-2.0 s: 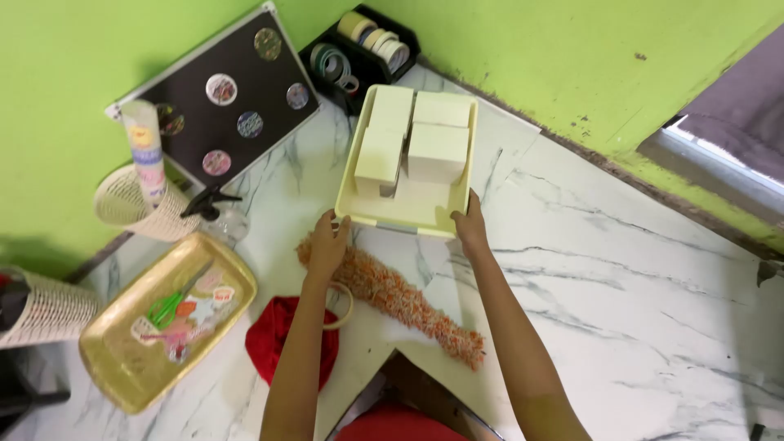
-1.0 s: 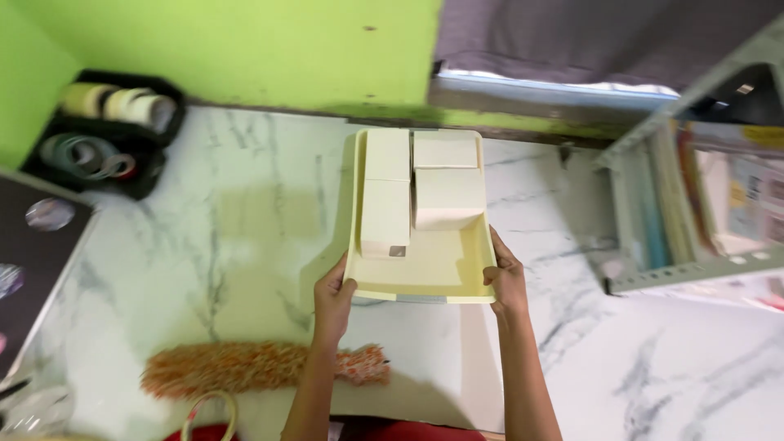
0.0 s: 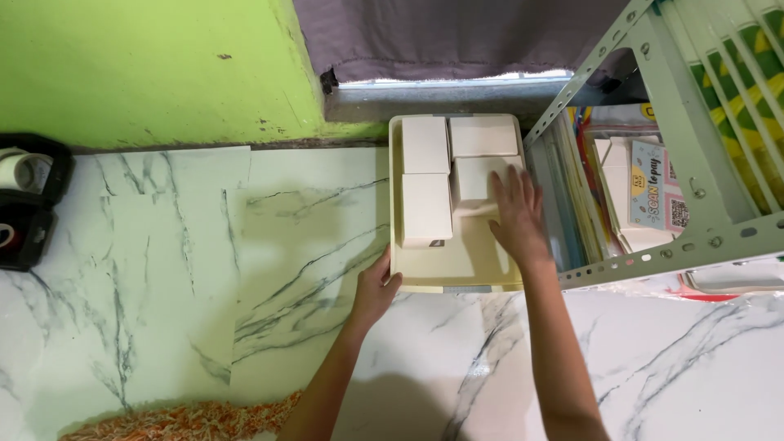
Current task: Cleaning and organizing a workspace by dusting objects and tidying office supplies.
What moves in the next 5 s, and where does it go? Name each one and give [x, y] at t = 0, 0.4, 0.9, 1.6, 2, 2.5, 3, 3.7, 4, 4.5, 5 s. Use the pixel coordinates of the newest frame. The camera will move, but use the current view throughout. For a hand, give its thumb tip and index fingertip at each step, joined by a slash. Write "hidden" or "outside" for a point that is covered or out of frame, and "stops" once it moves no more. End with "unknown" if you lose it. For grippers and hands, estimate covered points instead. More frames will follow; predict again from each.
white card box: [426, 208] [429, 204] [439, 203] [480, 238] [502, 222] [506, 203] stops
white card box: [424, 145] [424, 145] [424, 145] [424, 145] [424, 145] [430, 144] [427, 155] [436, 193] [437, 190] [435, 172] [433, 170]
white card box: [486, 183] [486, 183] [489, 173] [493, 173] [494, 169] [506, 157] stops
left hand: [399, 275]/[389, 243] [452, 227]/[414, 181] [456, 235]/[441, 167] [470, 268]/[497, 215] [492, 249]/[512, 208] [458, 165]/[446, 135] [454, 170]/[440, 127] [437, 201]/[444, 157] [432, 197]/[463, 157] [417, 178]/[459, 141] [443, 183]/[447, 127]
right hand: [493, 216]/[502, 168] [484, 207]/[493, 151] [491, 199]/[489, 150] [498, 197]/[493, 151] [504, 174]/[504, 143] [486, 170]/[486, 147] [474, 180]/[480, 143] [470, 204]/[480, 138] [456, 216]/[473, 135] [453, 187]/[469, 121] [452, 183]/[458, 124]

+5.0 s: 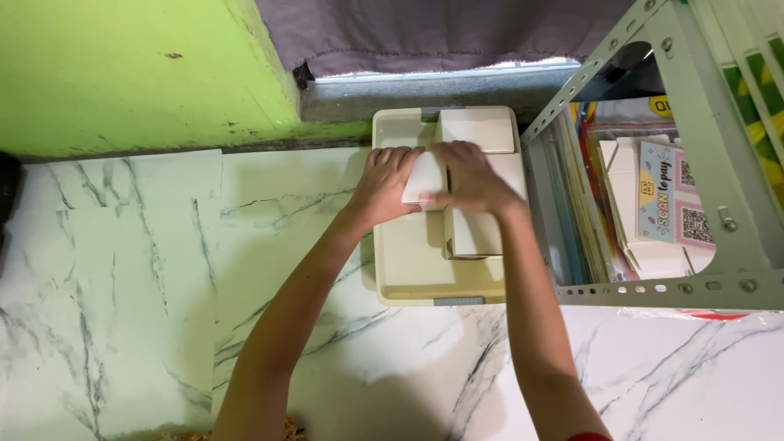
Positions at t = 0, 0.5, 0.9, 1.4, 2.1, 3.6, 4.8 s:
white card box: [414, 179] [417, 178] [417, 162] [419, 157] [420, 144] [422, 148] [388, 119]
white card box: [477, 130] [482, 133] [477, 135] [481, 136] [482, 132] [486, 129] [441, 144]
left hand: [418, 210]/[421, 149] [417, 208]/[423, 148] [414, 193]/[420, 131] [414, 189]/[425, 124] [414, 178]/[426, 114] [424, 184]/[425, 106] [402, 132]/[351, 63]
right hand: [428, 211]/[435, 142] [442, 147]/[451, 110] [446, 135]/[444, 115] [451, 135]/[450, 118] [452, 128]/[449, 115] [449, 107]/[434, 110] [401, 159]/[446, 116]

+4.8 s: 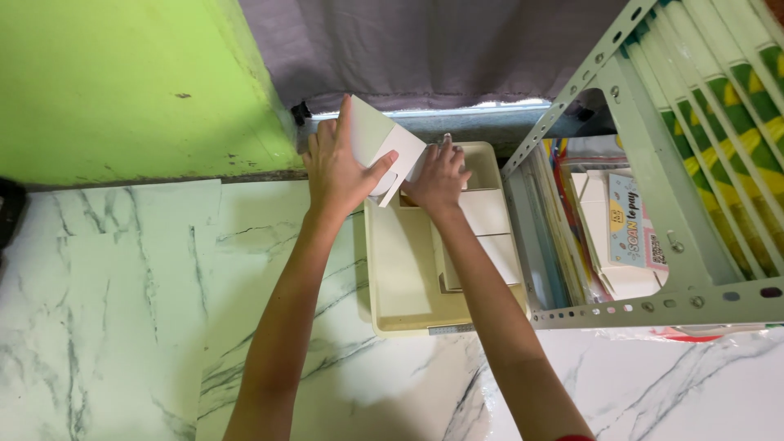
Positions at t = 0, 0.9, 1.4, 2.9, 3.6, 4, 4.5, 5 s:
white card box: [478, 261] [478, 261] [478, 261] [478, 261] [479, 250] [484, 258] [481, 284] [481, 275]
white card box: [381, 148] [373, 143] [372, 148] [399, 191] [417, 249] [418, 242] [413, 233] [414, 234]
white card box: [429, 175] [402, 171] stops
left hand: [395, 159]/[346, 97] [387, 159]/[337, 91] [386, 166]/[341, 100] [410, 218]/[388, 138] [423, 286]/[440, 218] [429, 275]/[437, 210] [419, 263]/[429, 204] [417, 264]/[431, 208]
right hand: [394, 183]/[437, 142] [433, 232]/[459, 182] [439, 214]/[463, 179] [442, 223]/[454, 183] [458, 268]/[454, 210] [469, 292]/[466, 234] [478, 313]/[463, 254] [470, 307]/[466, 244]

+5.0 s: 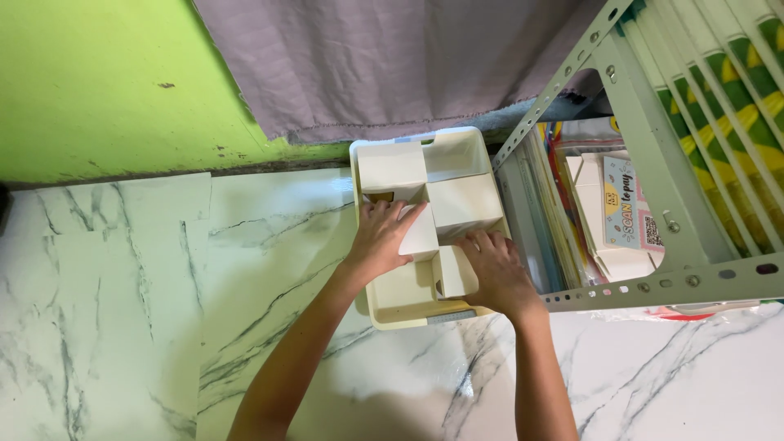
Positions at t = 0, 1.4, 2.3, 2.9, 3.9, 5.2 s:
white card box: [405, 230] [402, 230] [393, 234] [404, 240] [392, 252] [392, 252]
orange fluffy duster: hidden outside outside outside outside [139, 366]
left hand: [409, 259]/[422, 203] [419, 257]/[409, 214] [427, 213]/[418, 209] [414, 277]/[418, 222] outside outside
right hand: [462, 300]/[457, 239] [435, 229]/[444, 174] [433, 229]/[442, 171] [438, 300]/[455, 258] outside [218, 428]/[205, 400]

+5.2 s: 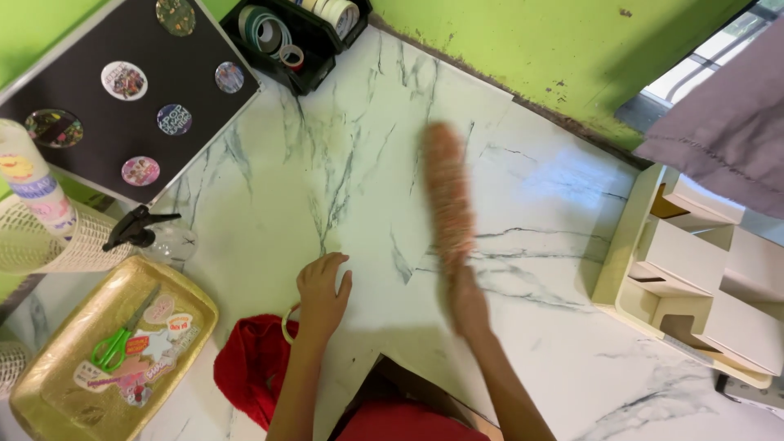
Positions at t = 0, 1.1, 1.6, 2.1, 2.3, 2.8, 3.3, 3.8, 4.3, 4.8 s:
orange fluffy duster: [450, 202] [297, 350] outside [317, 321] [324, 336] stops
red cloth: [255, 366] [236, 426] [248, 418] [309, 300] [317, 267] [326, 254] [320, 255] [301, 250] [287, 248] [287, 248]
thin masking tape roll: [300, 323] [195, 435] [216, 416] [265, 294] [292, 235] [305, 199] [285, 190] [291, 210] [295, 246] [339, 247]
black tape organizer: [298, 37] [298, 37] [298, 37] [298, 37] [298, 37] [298, 37] [312, 24] [366, 99] [399, 156] [388, 197]
left hand: [348, 274]/[344, 257] [199, 440]/[178, 438] [227, 417]/[198, 410] [271, 302]/[254, 286] [290, 243]/[280, 229] [292, 195]/[286, 190] [258, 182]/[273, 185] [262, 203]/[278, 205] [263, 242]/[282, 240] [310, 238]/[325, 237]
right hand: [461, 285]/[463, 258] [387, 408]/[372, 387] outside [405, 335]/[374, 319] [382, 313]/[367, 294] [324, 146]/[314, 128] [306, 97]/[309, 86] [305, 174]/[316, 160] [321, 223]/[334, 210] [336, 280]/[335, 268]

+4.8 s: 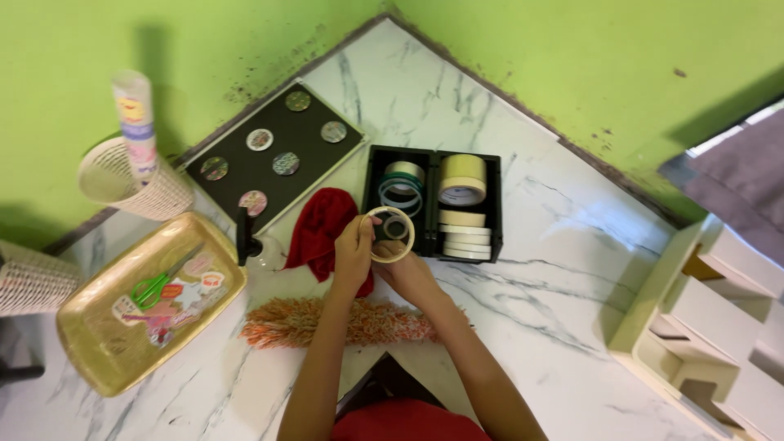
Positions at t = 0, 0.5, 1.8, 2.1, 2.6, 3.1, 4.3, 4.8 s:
thin masking tape roll: [388, 234] [415, 224] [440, 340] [451, 363] [417, 376] [350, 431] outside outside
stack of white tape rolls: [466, 235] [466, 235] [494, 390] outside [473, 436] outside outside outside
white tape roll: [466, 252] [466, 252] [484, 348] [517, 393] [518, 380] [501, 408] hidden hidden
left hand: [367, 219]/[377, 222] [418, 220]/[425, 223] [442, 335]/[438, 317] [452, 359]/[448, 348] [424, 359]/[420, 353] [337, 421]/[330, 387] outside outside
right hand: [378, 266]/[379, 255] [480, 249]/[473, 212] [471, 323]/[478, 297] [502, 349]/[497, 331] [491, 366]/[502, 343] [371, 440]/[373, 400] outside outside

